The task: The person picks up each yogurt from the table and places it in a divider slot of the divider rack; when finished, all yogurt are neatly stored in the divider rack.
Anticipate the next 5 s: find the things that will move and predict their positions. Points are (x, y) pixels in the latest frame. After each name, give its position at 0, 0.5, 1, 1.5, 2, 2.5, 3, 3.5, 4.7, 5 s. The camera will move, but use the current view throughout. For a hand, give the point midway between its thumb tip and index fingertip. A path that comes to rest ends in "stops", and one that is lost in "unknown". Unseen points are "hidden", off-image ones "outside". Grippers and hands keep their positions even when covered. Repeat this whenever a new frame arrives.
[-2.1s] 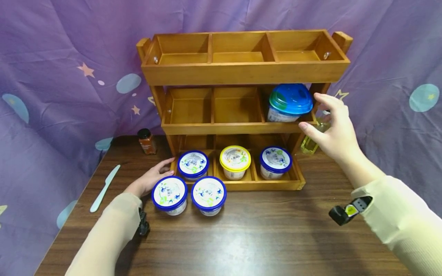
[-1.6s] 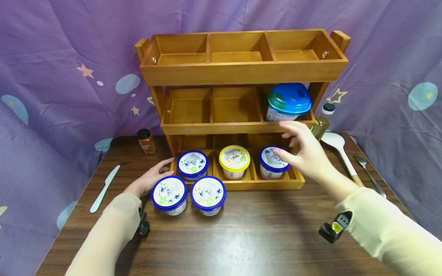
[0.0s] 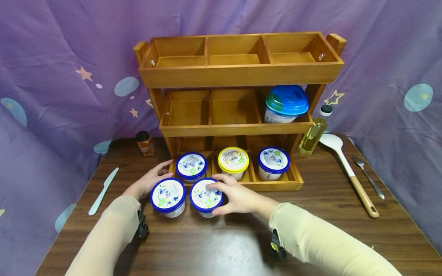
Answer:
yogurt cup with blue-rimmed lid: (207, 197) (208, 197) (211, 197) (214, 191) (219, 169) (229, 135) (238, 111) (234, 110) (229, 106) (231, 105)
right hand: (217, 199) (217, 200) (221, 197) (225, 190) (230, 170) (242, 139) (251, 118) (245, 118) (238, 112) (239, 110)

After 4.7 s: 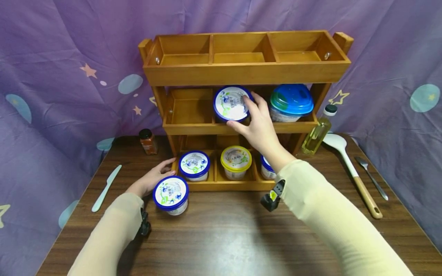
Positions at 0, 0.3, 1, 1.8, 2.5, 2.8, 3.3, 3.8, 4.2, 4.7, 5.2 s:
right hand: (242, 111) (243, 109) (248, 110) (241, 143) (201, 186) (192, 193) (190, 197) (194, 197) (190, 197) stops

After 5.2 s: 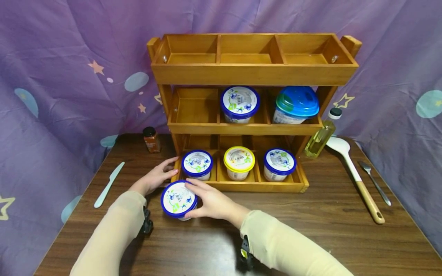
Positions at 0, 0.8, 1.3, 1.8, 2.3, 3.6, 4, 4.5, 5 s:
yogurt cup with blue-rimmed lid: (180, 199) (183, 165) (186, 128) (191, 107) (187, 107) (190, 103) stops
right hand: (193, 198) (198, 167) (204, 133) (207, 115) (202, 116) (201, 110) (201, 110) (204, 122) (208, 130)

